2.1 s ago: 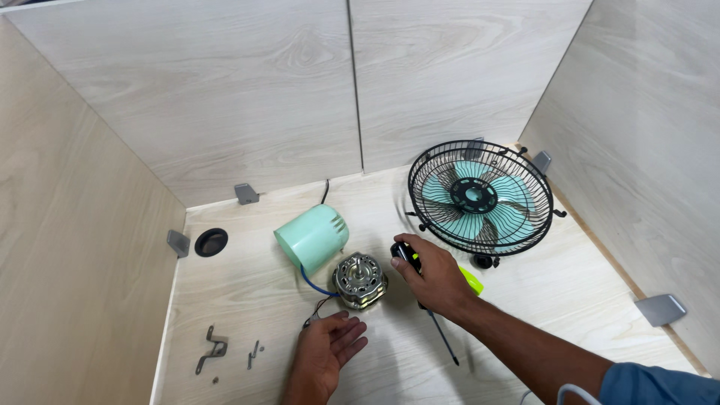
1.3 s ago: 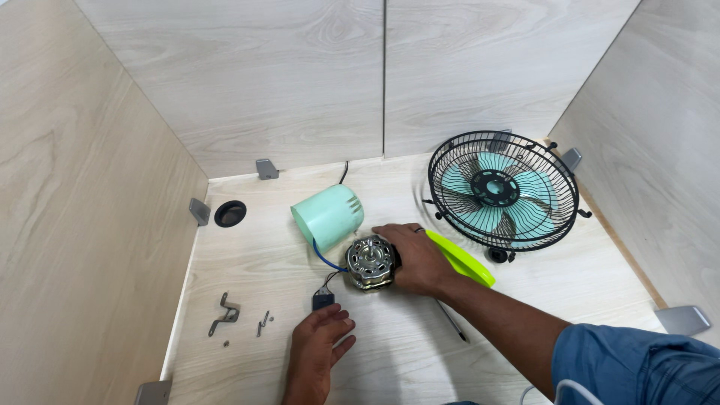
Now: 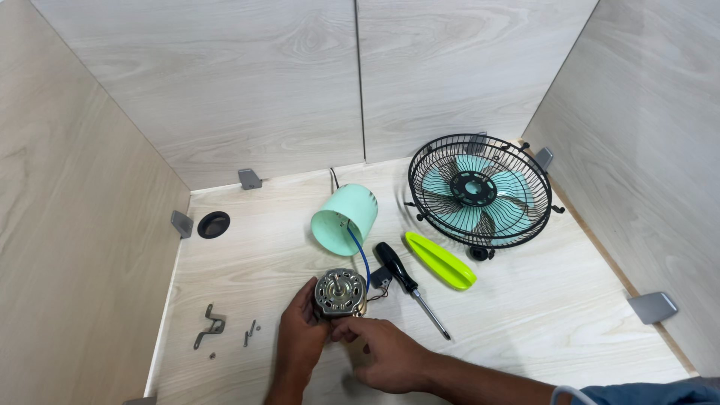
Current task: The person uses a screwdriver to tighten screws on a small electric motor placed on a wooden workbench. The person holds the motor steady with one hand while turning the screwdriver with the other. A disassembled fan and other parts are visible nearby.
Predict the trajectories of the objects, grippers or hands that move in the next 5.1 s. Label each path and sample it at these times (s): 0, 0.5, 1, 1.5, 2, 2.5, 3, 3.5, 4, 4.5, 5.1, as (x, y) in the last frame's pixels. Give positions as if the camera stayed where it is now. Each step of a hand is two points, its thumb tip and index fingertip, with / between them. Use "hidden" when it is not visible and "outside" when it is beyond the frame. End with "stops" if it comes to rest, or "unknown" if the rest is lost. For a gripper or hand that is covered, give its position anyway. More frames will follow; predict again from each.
thin metal screw: (246, 339) (246, 339) (245, 339) (322, 323) (328, 320) (330, 318) hidden hidden hidden hidden hidden
small metal nut: (213, 356) (213, 356) (213, 356) (213, 356) (213, 356) (213, 356) (213, 356) (213, 356) (231, 326) (248, 296) hidden
left hand: (331, 322)/(314, 279) (257, 346)/(238, 340) (250, 348)/(243, 351) (316, 324)/(313, 332) (323, 322)/(319, 331) (324, 319)/(322, 328) (295, 330)/(295, 335) (215, 355)/(200, 352) (216, 347)/(214, 350) (240, 298)/(252, 296) (302, 336)/(307, 331)
right hand: (357, 372)/(337, 336) (352, 370)/(331, 359) (361, 369)/(345, 368) (365, 364)/(349, 365) (367, 365)/(352, 364) (367, 367)/(355, 361) (371, 362)/(356, 360) (374, 365)/(358, 359) (373, 366)/(357, 361) (367, 371)/(353, 365) (356, 363)/(330, 318)

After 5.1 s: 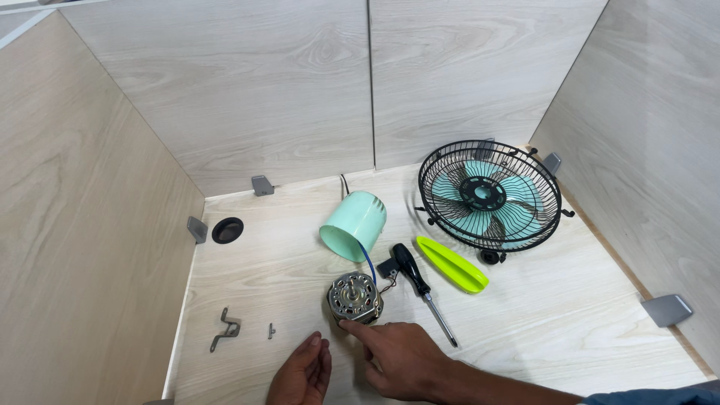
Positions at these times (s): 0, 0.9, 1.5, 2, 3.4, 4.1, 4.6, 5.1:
left hand: (316, 342)/(320, 337) (336, 349)/(339, 343) (340, 337)/(336, 330) (341, 341)/(337, 322) (329, 310)/(331, 318) (346, 324)/(352, 324) (336, 309)/(353, 323) (339, 313)/(348, 319)
right hand: (371, 367)/(345, 323) (372, 374)/(348, 331) (379, 340)/(373, 316) (368, 332)/(369, 282) (374, 319)/(371, 273) stops

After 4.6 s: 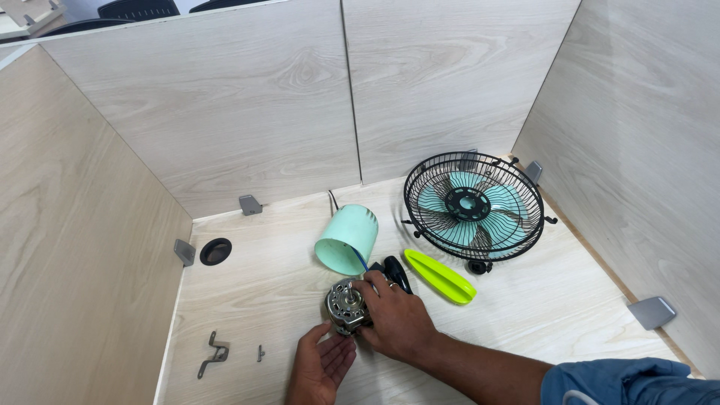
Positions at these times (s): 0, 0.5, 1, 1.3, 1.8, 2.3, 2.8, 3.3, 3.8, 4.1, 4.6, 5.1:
black-handled screwdriver: (407, 290) (407, 290) (407, 290) (407, 290) (407, 290) (407, 290) (407, 290) (407, 290) (407, 290) (406, 296) (390, 286) (310, 266)
left hand: (326, 324)/(344, 337) (329, 328)/(339, 333) (340, 339)/(344, 335) (338, 337)/(347, 337) (339, 337)/(347, 337) (337, 337)/(347, 336) (322, 313)/(344, 338) (338, 306)/(342, 330) stops
right hand: (361, 333)/(358, 286) (360, 331)/(358, 286) (359, 331)/(357, 286) (359, 332)/(357, 285) (360, 331)/(357, 285) (361, 332)/(358, 286) (361, 332)/(358, 287) (371, 333)/(359, 287) (385, 320)/(369, 281) (391, 294)/(396, 266) (385, 283)/(394, 224) (342, 276)/(340, 209)

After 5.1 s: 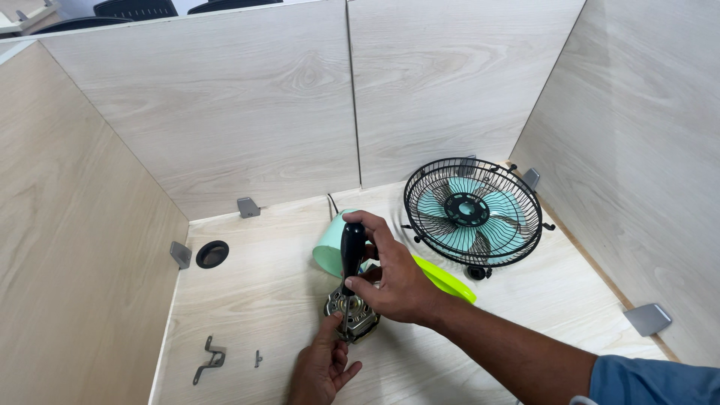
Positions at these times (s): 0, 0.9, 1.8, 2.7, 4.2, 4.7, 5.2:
black-handled screwdriver: (349, 276) (352, 285) (360, 299) (352, 302) (355, 334) (379, 327) hidden
right hand: (347, 283)/(346, 216) (346, 300)/(341, 241) (346, 304)/(336, 242) (345, 300)/(341, 241) (328, 296)/(318, 257) (330, 298)/(318, 261) (322, 299)/(314, 270)

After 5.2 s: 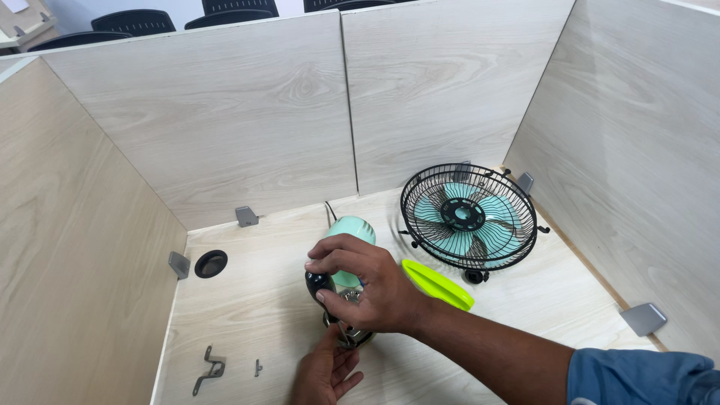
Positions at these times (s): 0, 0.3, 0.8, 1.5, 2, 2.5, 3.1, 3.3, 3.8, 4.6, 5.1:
right hand: (320, 301)/(311, 273) (318, 304)/(316, 274) (316, 305)/(303, 278) (315, 317)/(305, 288) (311, 319)/(297, 290) (313, 320)/(309, 287) (321, 317)/(303, 278) (325, 316)/(302, 277) (328, 317)/(306, 276) (325, 315)/(331, 277) (326, 318)/(323, 283)

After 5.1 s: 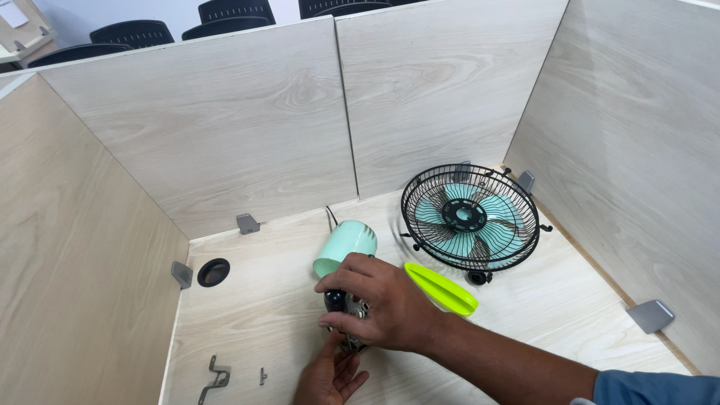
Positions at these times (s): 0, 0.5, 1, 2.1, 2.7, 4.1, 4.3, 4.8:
right hand: (327, 327)/(323, 290) (331, 336)/(310, 300) (337, 332)/(312, 303) (337, 334)/(310, 305) (330, 326)/(310, 290) (335, 318)/(317, 291) (338, 315)/(314, 291) (339, 320)/(310, 294)

